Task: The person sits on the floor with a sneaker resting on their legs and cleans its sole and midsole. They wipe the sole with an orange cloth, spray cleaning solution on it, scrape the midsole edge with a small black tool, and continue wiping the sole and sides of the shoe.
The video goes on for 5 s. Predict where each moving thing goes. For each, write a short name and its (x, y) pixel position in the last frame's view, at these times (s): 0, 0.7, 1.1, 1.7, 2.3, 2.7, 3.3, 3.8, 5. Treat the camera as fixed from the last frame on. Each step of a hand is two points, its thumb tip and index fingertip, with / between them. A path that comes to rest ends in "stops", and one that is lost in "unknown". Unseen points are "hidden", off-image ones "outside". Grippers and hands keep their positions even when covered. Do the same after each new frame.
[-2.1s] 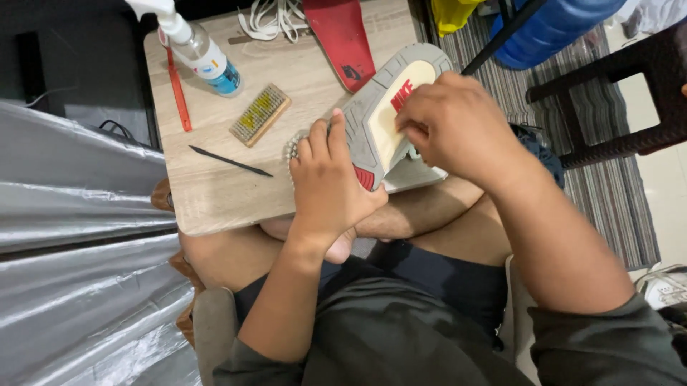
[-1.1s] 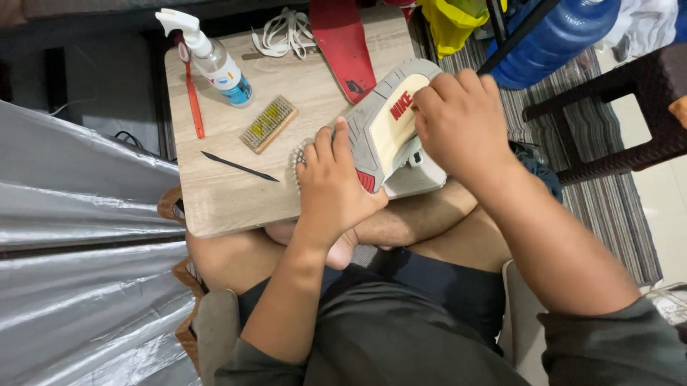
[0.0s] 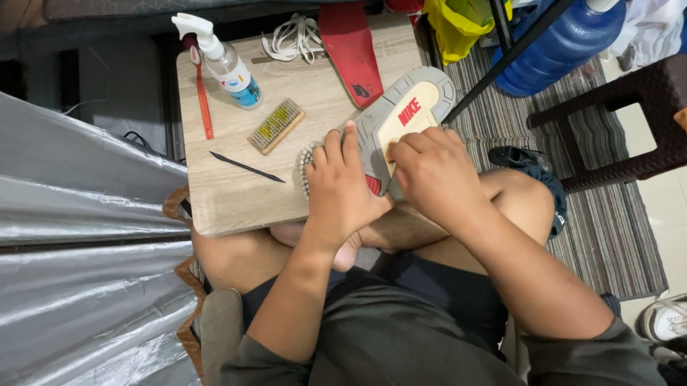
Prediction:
orange cloth: (391, 153) (417, 124) (390, 150) (417, 121) (397, 147) (422, 118) (393, 187) (398, 144) (395, 149)
right hand: (400, 162)/(396, 159) (423, 129)/(421, 125) (394, 162)/(395, 156) (422, 130)/(422, 124) (399, 156)/(398, 148) (429, 127)/(425, 122) (396, 182)/(391, 178) (404, 152)/(397, 141) (395, 152)/(398, 144)

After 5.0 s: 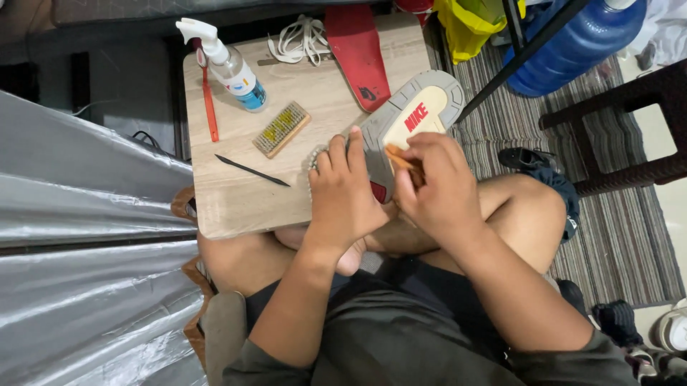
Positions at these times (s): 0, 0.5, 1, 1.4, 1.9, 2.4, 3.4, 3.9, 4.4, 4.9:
orange cloth: (399, 158) (394, 191) (396, 186) (391, 164) (389, 185) (432, 127) (394, 171) (396, 165) (392, 166) (389, 190)
left hand: (390, 203)/(356, 130) (380, 201)/(355, 130) (378, 200)/(354, 130) (382, 204)/(354, 129) (379, 200)/(353, 132) (384, 205)/(354, 131) (382, 202)/(356, 129) (382, 205)/(355, 131) (384, 202)/(355, 131) (373, 202)/(355, 131)
right hand: (399, 161)/(402, 153) (397, 200)/(396, 186) (391, 189)/(392, 178) (391, 167)/(393, 159) (389, 192)/(388, 180) (431, 129)/(431, 124) (395, 177)/(397, 176) (395, 169)/(395, 161) (390, 171)/(391, 163) (390, 194)/(386, 186)

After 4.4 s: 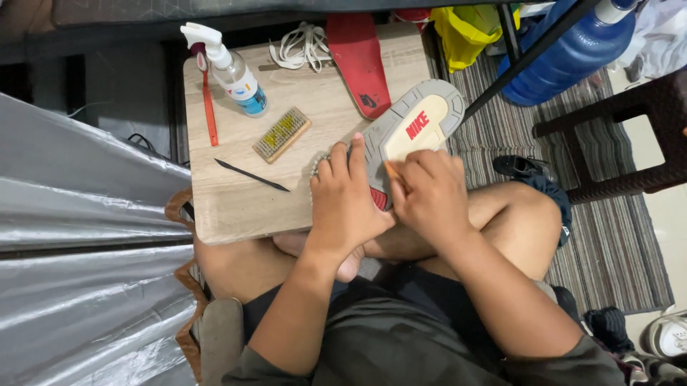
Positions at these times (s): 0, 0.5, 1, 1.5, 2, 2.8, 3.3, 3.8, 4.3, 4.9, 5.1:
orange cloth: (393, 172) (389, 195) (397, 135) (408, 138) (393, 194) (414, 194) (419, 153) (395, 193) (392, 181) (410, 160) (399, 173)
right hand: (390, 176)/(392, 168) (390, 199)/(387, 191) (402, 138)/(401, 136) (412, 146)/(411, 144) (394, 195)/(390, 185) (413, 197)/(411, 190) (420, 158)/(424, 152) (395, 198)/(395, 195) (394, 190)/(392, 183) (410, 171)/(411, 164) (400, 181)/(404, 175)

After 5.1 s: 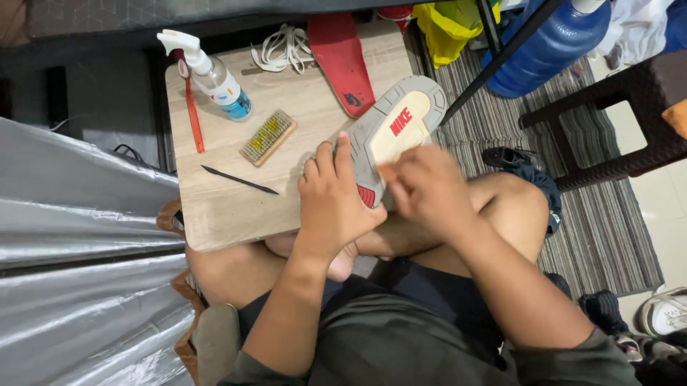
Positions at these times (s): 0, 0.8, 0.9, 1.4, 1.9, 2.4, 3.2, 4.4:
Nike sneaker with gray sole: (382, 145) (385, 146) (385, 147) (371, 156) (361, 162) stops
orange cloth: (386, 172) (459, 140) (469, 137) (469, 150) (473, 147) (467, 147) (485, 160) (401, 197)
thin black scraping tool: (239, 180) (239, 180) (239, 180) (239, 180) (239, 180) (230, 190) (239, 203) hidden
left hand: (372, 206)/(342, 134) (376, 207)/(344, 135) (376, 209)/(344, 136) (363, 206)/(318, 153) (235, 194)/(219, 171) (241, 202)/(246, 183) (239, 217)/(237, 198) (333, 251)/(335, 237)
right hand: (389, 179)/(392, 173) (458, 111)/(460, 123) (480, 112)/(477, 112) (479, 132)/(458, 137) (495, 126)/(457, 130) (495, 145)/(460, 125) (516, 151)/(474, 115) (396, 203)/(389, 185)

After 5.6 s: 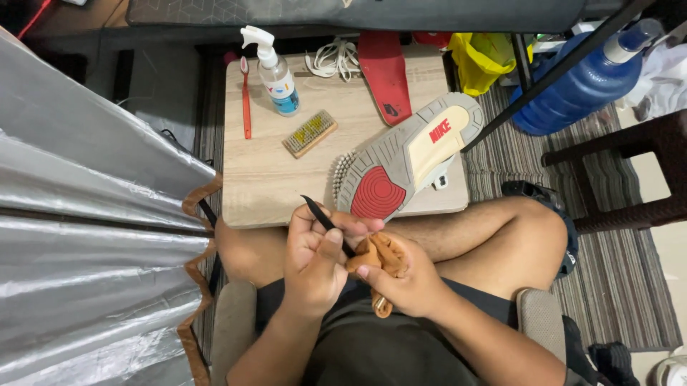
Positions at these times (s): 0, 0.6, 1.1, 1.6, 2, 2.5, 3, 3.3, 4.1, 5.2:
orange cloth: (378, 261) (380, 269) (384, 267) (378, 268) (374, 269) (389, 269) (407, 238) (416, 233) (304, 170) (308, 169)
thin black scraping tool: (328, 226) (328, 227) (324, 223) (316, 221) (310, 218) (256, 203) (408, 209) (417, 204) (340, 274) (393, 216)
left hand: (335, 234)/(331, 214) (329, 225)/(319, 208) (321, 223)/(333, 214) (312, 218)/(323, 210) (305, 214)/(316, 207) (234, 191)/(257, 174) (384, 259)/(398, 230) (393, 257)/(399, 242) (335, 279)/(348, 295) (348, 211)/(357, 209)
right hand: (365, 273)/(361, 253) (356, 276)/(368, 276) (365, 273)/(371, 272) (360, 275)/(370, 275) (357, 278)/(362, 278) (375, 274)/(369, 261) (383, 252)/(383, 220) (395, 237)/(399, 228) (316, 192)/(307, 144) (425, 227)/(428, 202)

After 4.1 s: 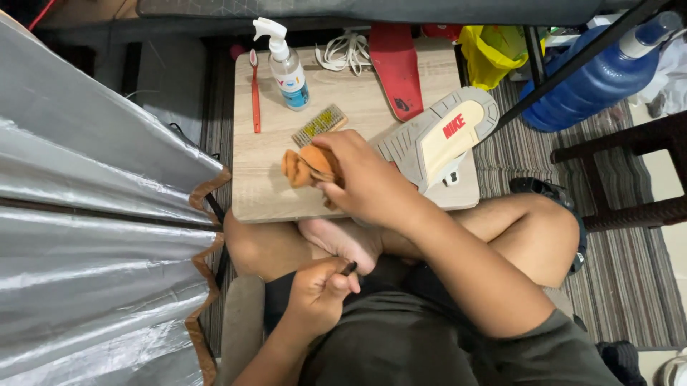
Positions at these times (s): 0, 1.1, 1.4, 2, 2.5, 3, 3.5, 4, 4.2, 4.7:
Nike sneaker with gray sole: (427, 148) (427, 148) (427, 148) (424, 162) (422, 170) (424, 169) (408, 163) (391, 164) (388, 165) (376, 166)
thin black scraping tool: (348, 270) (400, 214) (454, 225) (480, 171) (491, 212) (491, 207) (492, 197) (440, 170) (347, 97) (276, 78)
left hand: (343, 275)/(354, 292) (355, 208)/(364, 206) (418, 232)/(418, 223) (391, 227)/(357, 154) (372, 228)/(359, 154) (381, 228)/(360, 158) (378, 230)/(318, 158) (370, 221)/(327, 164) (367, 222)/(328, 163) (366, 215)/(325, 162)
right hand: (325, 188)/(317, 140) (433, 225)/(436, 201) (428, 210)/(446, 209) (483, 143)/(492, 128) (487, 181)/(503, 181) (488, 176)/(500, 176) (485, 171)/(504, 161) (425, 131)/(430, 125) (328, 98)/(327, 64) (275, 81)/(272, 43)

